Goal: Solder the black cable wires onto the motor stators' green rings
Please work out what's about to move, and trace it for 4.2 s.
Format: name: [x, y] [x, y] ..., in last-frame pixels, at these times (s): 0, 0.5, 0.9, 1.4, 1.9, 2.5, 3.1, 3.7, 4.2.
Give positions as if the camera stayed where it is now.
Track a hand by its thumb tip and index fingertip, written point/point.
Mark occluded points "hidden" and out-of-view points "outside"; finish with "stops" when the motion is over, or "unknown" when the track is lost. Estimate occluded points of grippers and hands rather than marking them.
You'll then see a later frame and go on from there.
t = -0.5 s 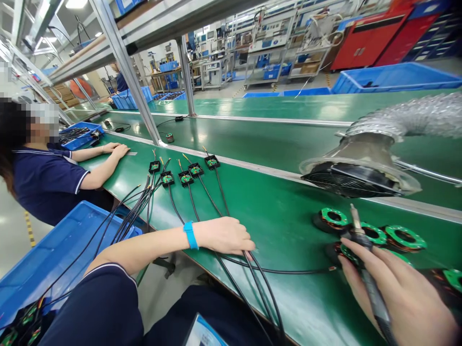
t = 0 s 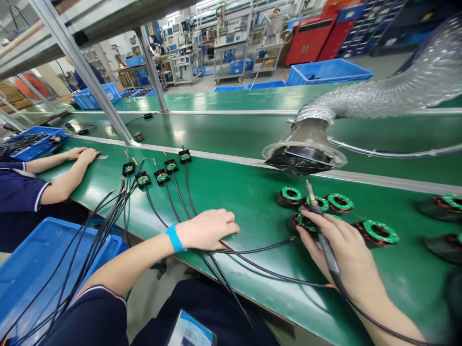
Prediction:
soldering iron: [327, 250] [346, 270] [354, 279] [342, 274] [318, 281] [342, 323] [316, 272] outside outside
motor stator with green ring: [303, 224] [312, 241] [312, 246] [295, 239] [294, 238] [297, 241] [285, 248] [281, 251] [281, 251]
black cable with controller box: [195, 213] [194, 217] [196, 211] [205, 208] [205, 210] [201, 212] [201, 210] [209, 209] [210, 209]
black cable with controller box: [191, 240] [191, 226] stops
left hand: [235, 246]/[236, 236] [238, 262]/[233, 267] [281, 253]/[277, 256] [292, 237]/[278, 241] [293, 242]/[277, 242] [284, 291]/[279, 293] [278, 243]/[279, 245] [284, 248]/[286, 252] [285, 248]/[285, 251]
right hand: [302, 228]/[304, 211] [311, 245]/[309, 226] [312, 252]/[322, 233] [299, 242]/[311, 230] [293, 252]/[302, 251] [298, 284]/[300, 279] [279, 250]/[288, 232] [375, 332]/[344, 317] [366, 328]/[335, 311]

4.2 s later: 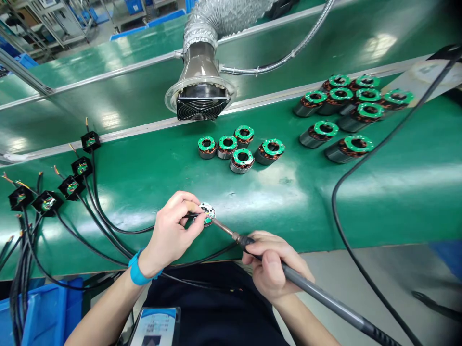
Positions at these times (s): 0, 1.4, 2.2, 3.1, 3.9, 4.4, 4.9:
soldering iron: [292, 275] [295, 268] [293, 267] [304, 270] [248, 193] [253, 199] [252, 200]
motor stator with green ring: [206, 213] [206, 213] [206, 213] [206, 213] [203, 221] [169, 180] [112, 115]
motor stator with green ring: [242, 161] [242, 161] [242, 161] [242, 161] [238, 164] [237, 176] [239, 176]
black cable with controller box: [110, 223] [118, 214] [121, 213] [125, 212] [76, 241] [46, 219] [115, 184]
left hand: [203, 214]/[204, 217] [201, 213]/[206, 218] [203, 213]/[205, 219] [202, 212]/[205, 219] [204, 217]/[202, 222] [177, 185]/[176, 175] [132, 114]/[122, 114]
right hand: [264, 250]/[245, 249] [267, 244]/[248, 245] [266, 241]/[247, 243] [276, 243]/[258, 244] [234, 181]/[230, 163] [231, 188]/[236, 165] [229, 186]/[234, 160]

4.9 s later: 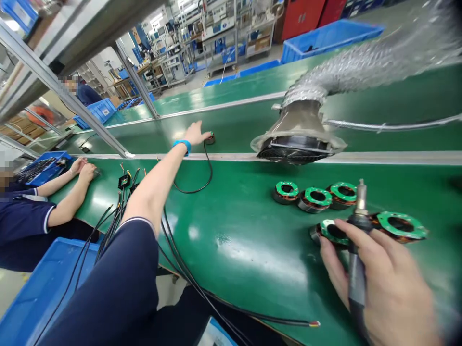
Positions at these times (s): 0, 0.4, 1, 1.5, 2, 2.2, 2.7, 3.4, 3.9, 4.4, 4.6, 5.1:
soldering iron: [357, 274] [352, 272] [353, 267] [298, 289] [307, 287] [300, 293] [300, 297] [290, 278] [261, 250] outside outside outside
motor stator with green ring: [209, 138] [186, 153] stops
motor stator with green ring: [332, 234] [328, 237] [326, 241] [265, 251] [262, 250] [261, 250] [264, 247] [263, 247] [246, 235] [267, 252] stops
black cable with controller box: [173, 245] [174, 241] [196, 219] [195, 207] [189, 206] [187, 206] [201, 210] [192, 211] [210, 221] [235, 235] [201, 218] [197, 214]
left hand: [221, 139]/[211, 137] [172, 238]/[174, 246] [199, 232]/[205, 235] [248, 253]/[252, 254] [258, 247]/[254, 252] [262, 242]/[251, 244] [260, 236]/[256, 238] [257, 243]/[254, 248] [288, 271]/[311, 260] [276, 256]/[290, 255] [259, 244]/[259, 251] [259, 248]/[259, 255]
right hand: [318, 241]/[337, 215] [312, 239]/[328, 214] [320, 243]/[325, 221] [262, 257]/[262, 235] [265, 245]/[277, 240] [265, 245]/[278, 246] [268, 244]/[283, 253] [257, 255]/[262, 238] [229, 247]/[246, 222] [334, 298]/[318, 272] [344, 318]/[326, 298] [325, 313]/[306, 294]

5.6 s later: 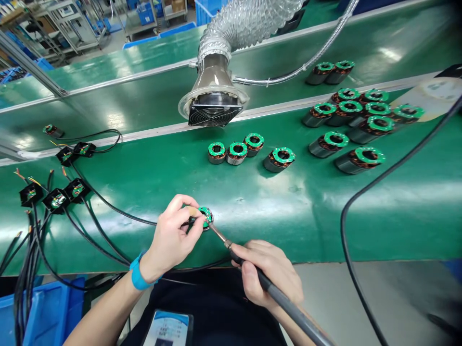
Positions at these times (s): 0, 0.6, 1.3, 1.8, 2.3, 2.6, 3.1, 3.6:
soldering iron: [273, 290] [287, 270] [286, 263] [291, 264] [288, 260] [289, 257] [297, 258] [289, 262]
right hand: [245, 259]/[231, 249] [253, 244]/[240, 235] [257, 240]/[242, 232] [260, 242]/[246, 231] [254, 237]/[241, 229] [255, 232]/[242, 227] [265, 235]/[252, 227] [253, 236]/[241, 230]

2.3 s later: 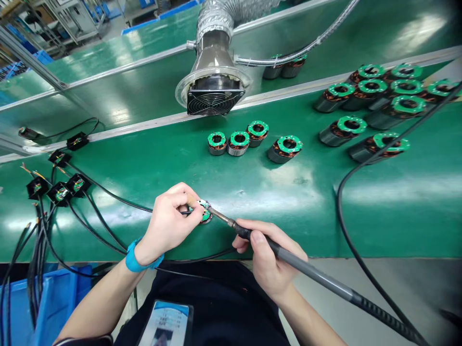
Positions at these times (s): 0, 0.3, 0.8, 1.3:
soldering iron: [285, 255] [287, 251] [295, 253] [286, 257]
right hand: [251, 231]/[238, 222] [253, 226]/[238, 220] [263, 229]/[249, 220] [250, 230]/[237, 224]

